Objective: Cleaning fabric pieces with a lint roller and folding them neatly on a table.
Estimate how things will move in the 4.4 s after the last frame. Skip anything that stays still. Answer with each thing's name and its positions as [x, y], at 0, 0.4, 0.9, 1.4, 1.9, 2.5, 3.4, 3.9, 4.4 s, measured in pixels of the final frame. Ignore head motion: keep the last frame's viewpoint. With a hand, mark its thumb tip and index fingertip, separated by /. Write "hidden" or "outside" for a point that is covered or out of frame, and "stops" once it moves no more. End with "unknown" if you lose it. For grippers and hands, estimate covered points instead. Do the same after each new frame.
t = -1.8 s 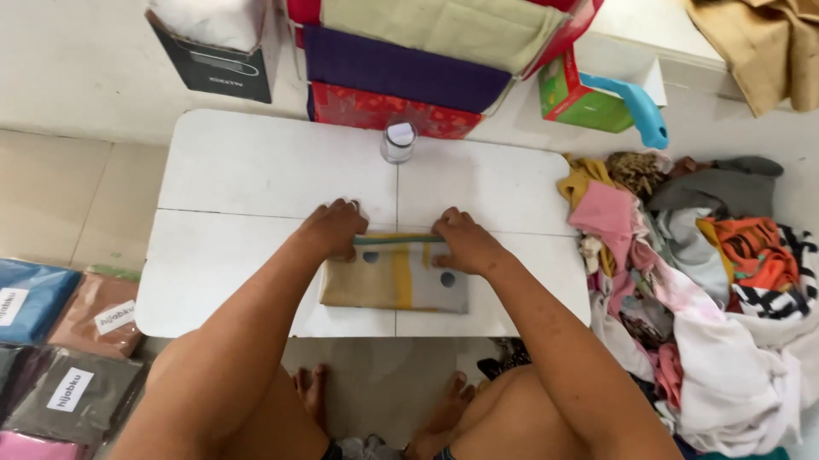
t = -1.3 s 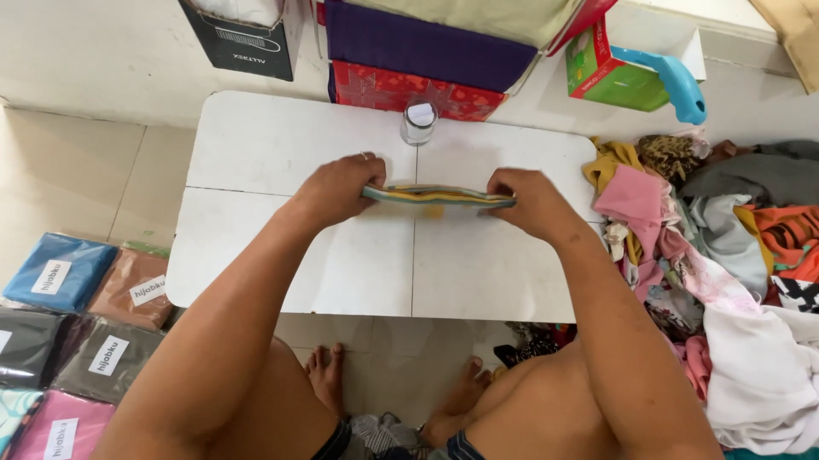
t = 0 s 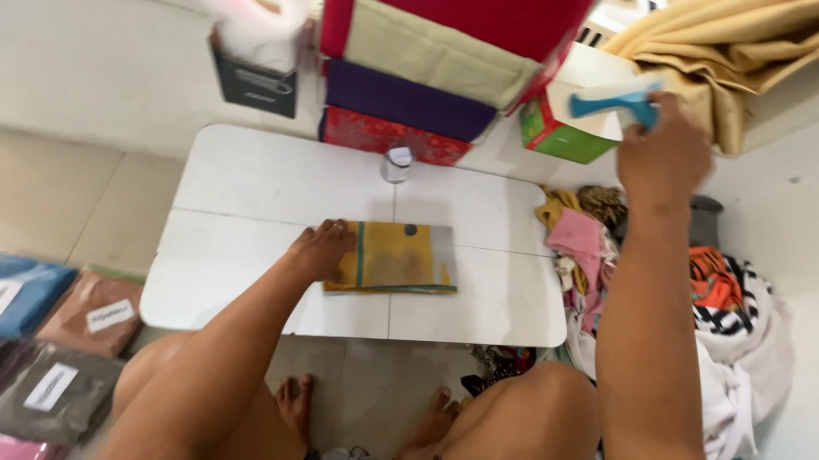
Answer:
blue lint roller: [614, 102] [422, 232] [448, 243] [458, 246] [474, 243] [364, 242] [416, 254] [356, 269] [403, 261]
left hand: [333, 282]/[353, 242] [340, 273]/[355, 238] [332, 280]/[354, 245] [327, 280]/[350, 245] [329, 277]/[349, 244] [328, 254]/[331, 233] [327, 263]/[340, 243] [327, 249]/[343, 223] [335, 272]/[348, 245]
right hand: [644, 130]/[650, 101] [454, 232]/[440, 218] [477, 244]/[462, 231] [481, 248]/[471, 235] [497, 248]/[488, 233] [385, 243]/[375, 228] [440, 255]/[432, 242] [373, 270]/[366, 256] [427, 265]/[418, 251]

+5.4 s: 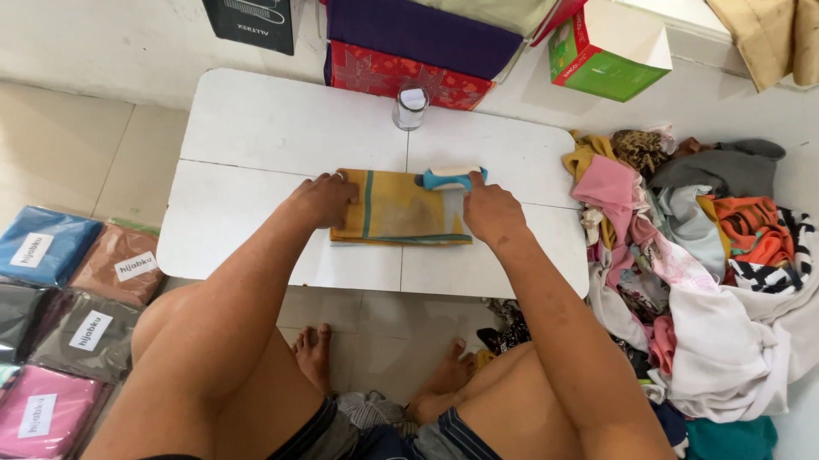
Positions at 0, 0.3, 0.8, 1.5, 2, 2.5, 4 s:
yellow and grey patterned fabric: [402, 207] [409, 204] [397, 205] [385, 207] [366, 211] [400, 210] [393, 216]
blue lint roller: [450, 179] [455, 205] [451, 198] [413, 183] [413, 216] [412, 216] [638, 64]
left hand: [337, 227]/[356, 199] [341, 228]/[357, 202] [345, 215]/[353, 194] [333, 202]/[348, 180] [332, 195]/[346, 177] [335, 223]/[348, 195] [353, 191]/[372, 189]
right hand: [474, 193]/[477, 177] [482, 214]/[486, 202] [482, 212]/[468, 192] [447, 188]/[423, 174] [448, 218]/[425, 208] [450, 222]/[426, 208] [445, 203]/[420, 147]

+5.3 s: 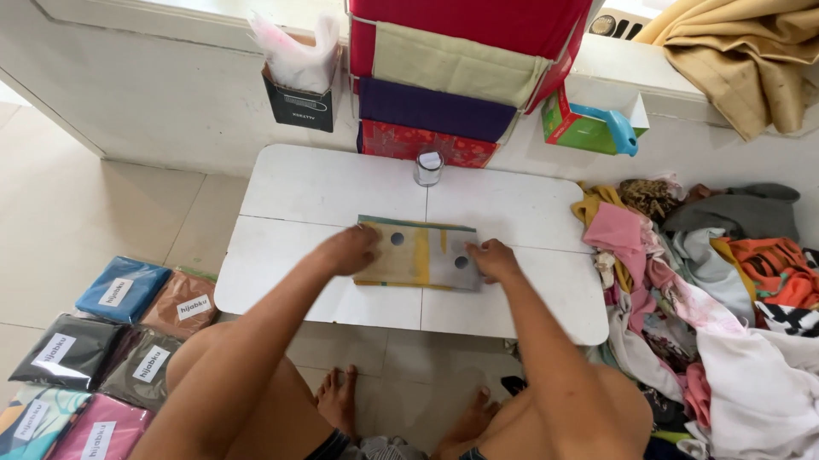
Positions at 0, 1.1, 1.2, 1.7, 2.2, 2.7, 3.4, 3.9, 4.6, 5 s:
yellow and grey patterned fabric: [417, 254] [436, 255] [435, 257] [429, 261] [440, 257] [434, 264] [440, 259] [440, 264] [436, 255] [435, 257]
blue lint roller: [612, 124] [612, 124] [612, 124] [612, 124] [612, 124] [603, 110] [454, 234] [455, 247] [462, 270] [444, 269]
left hand: [372, 255]/[376, 241] [400, 234]/[423, 234] [395, 232]/[419, 241] [420, 257]/[423, 226] [432, 268]/[412, 237] [418, 269]/[420, 246] [417, 280]/[416, 246] [415, 280]/[414, 246] [412, 278]/[415, 246] [399, 258]/[417, 238]
right hand: [466, 245]/[484, 249] [439, 245]/[446, 234] [428, 254]/[432, 242] [436, 249]/[434, 229] [447, 231]/[449, 199] [607, 125]/[629, 97] [481, 252]/[477, 233] [479, 259]/[475, 242] [488, 276]/[474, 258] [482, 271]/[457, 261]

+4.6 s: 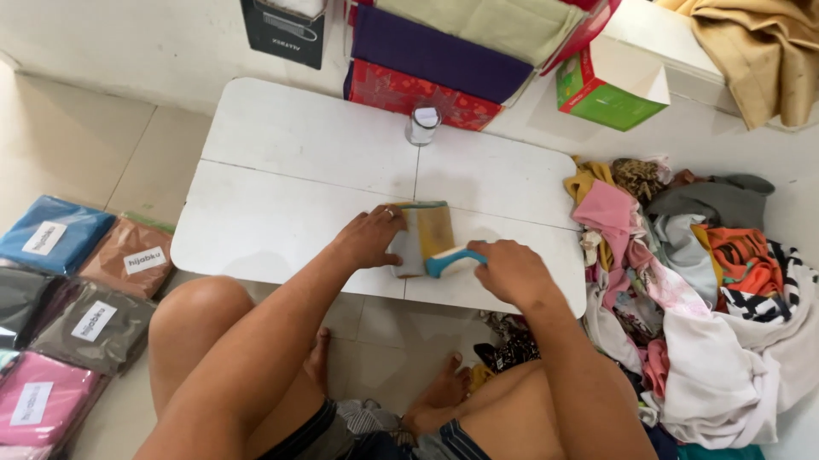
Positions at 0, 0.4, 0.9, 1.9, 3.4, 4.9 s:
blue lint roller: [454, 258] [434, 256] [420, 258] [420, 216] [479, 233] [445, 194]
left hand: [398, 262]/[402, 227] [384, 240]/[404, 218] [376, 235]/[408, 206] [370, 220]/[376, 188] [405, 236]/[436, 222] [417, 257]/[404, 208]
right hand: [484, 268]/[469, 247] [477, 262]/[451, 249] [464, 261]/[435, 253] [462, 214]/[432, 205] [510, 249]/[501, 231] [463, 214]/[459, 196]

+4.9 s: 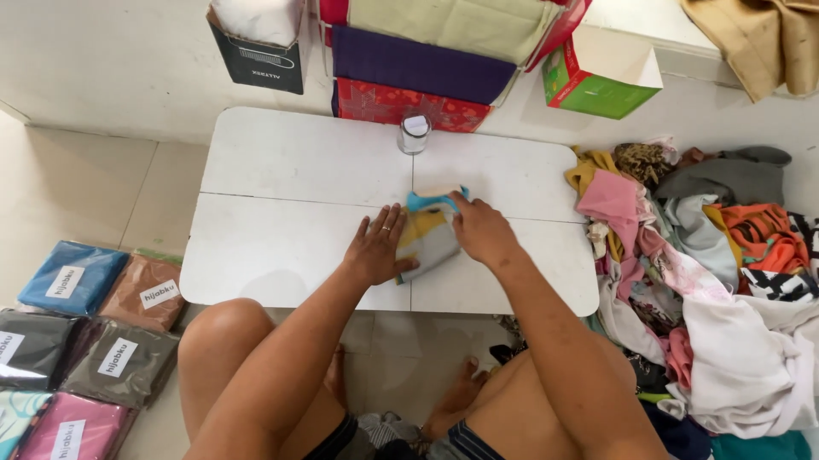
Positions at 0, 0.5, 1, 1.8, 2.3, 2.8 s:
blue lint roller: [438, 198] [480, 199] [458, 246] [463, 263] [499, 228] [454, 226]
left hand: [416, 263]/[400, 215] [430, 266]/[384, 225] [424, 272]/[423, 233] [422, 267]/[420, 225] [417, 251]/[412, 219] [423, 256]/[415, 208]
right hand: [458, 218]/[453, 199] [509, 222]/[502, 201] [486, 259]/[480, 242] [491, 265]/[487, 252] [527, 244]/[518, 225] [472, 244]/[467, 226]

